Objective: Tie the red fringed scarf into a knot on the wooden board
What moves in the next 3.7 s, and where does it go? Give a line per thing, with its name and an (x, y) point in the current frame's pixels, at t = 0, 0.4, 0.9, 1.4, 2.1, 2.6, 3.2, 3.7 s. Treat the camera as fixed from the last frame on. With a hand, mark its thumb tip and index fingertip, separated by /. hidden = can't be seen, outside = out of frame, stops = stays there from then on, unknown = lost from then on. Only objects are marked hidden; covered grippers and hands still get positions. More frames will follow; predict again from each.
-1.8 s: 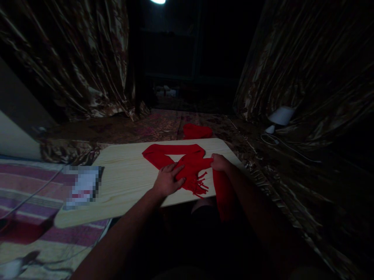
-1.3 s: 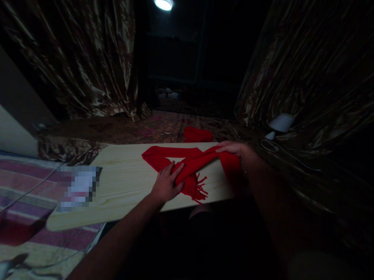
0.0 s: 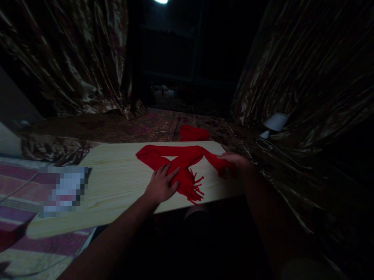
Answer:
right hand: (216, 156)/(219, 157) (212, 156)/(211, 158) (197, 196)/(200, 196) (190, 200)/(195, 200) (188, 194)/(190, 186) (186, 203)/(184, 192) (187, 196)/(184, 191) (191, 207)/(198, 206)

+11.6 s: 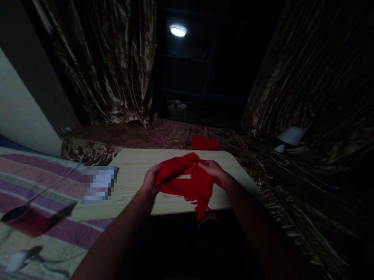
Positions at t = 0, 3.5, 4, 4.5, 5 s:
red fringed scarf: (187, 166) (179, 177) (181, 169) (185, 169) (182, 171)
right hand: (199, 164)/(199, 168) (176, 170)/(172, 169) (183, 156)/(180, 153) (194, 166)/(190, 158) (195, 169)/(194, 163)

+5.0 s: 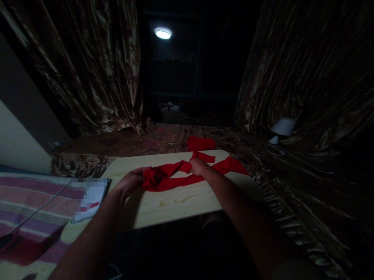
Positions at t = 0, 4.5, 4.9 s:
left hand: (147, 180)/(151, 168) (131, 173)/(128, 169) (139, 174)/(130, 167)
right hand: (191, 171)/(190, 165) (220, 162)/(219, 163) (202, 161)/(202, 157)

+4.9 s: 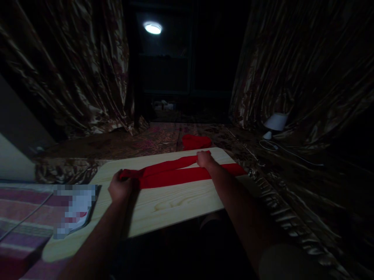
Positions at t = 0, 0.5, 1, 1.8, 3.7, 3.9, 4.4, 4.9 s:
red fringed scarf: (174, 173) (191, 167) (188, 173) (184, 170) stops
left hand: (132, 178)/(122, 171) (146, 180)/(141, 170) (151, 180)/(145, 179) (134, 173)/(132, 169) unknown
right hand: (198, 160)/(197, 156) (242, 150)/(240, 143) (209, 169)/(208, 165) (207, 167)/(203, 168) (189, 174)/(188, 171) (177, 177)/(175, 173) (149, 176)/(152, 176) (138, 179)/(138, 177)

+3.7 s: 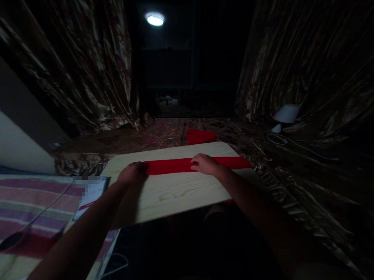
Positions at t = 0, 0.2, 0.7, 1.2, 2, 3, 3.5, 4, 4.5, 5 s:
right hand: (192, 168)/(192, 164) (180, 170)/(179, 166) (154, 169)/(156, 169) (144, 172)/(144, 170) (146, 162)/(146, 162) (152, 167)/(152, 167) (152, 169)/(150, 169) (160, 169)/(153, 167) (159, 160)/(160, 161) (156, 161)/(159, 164)

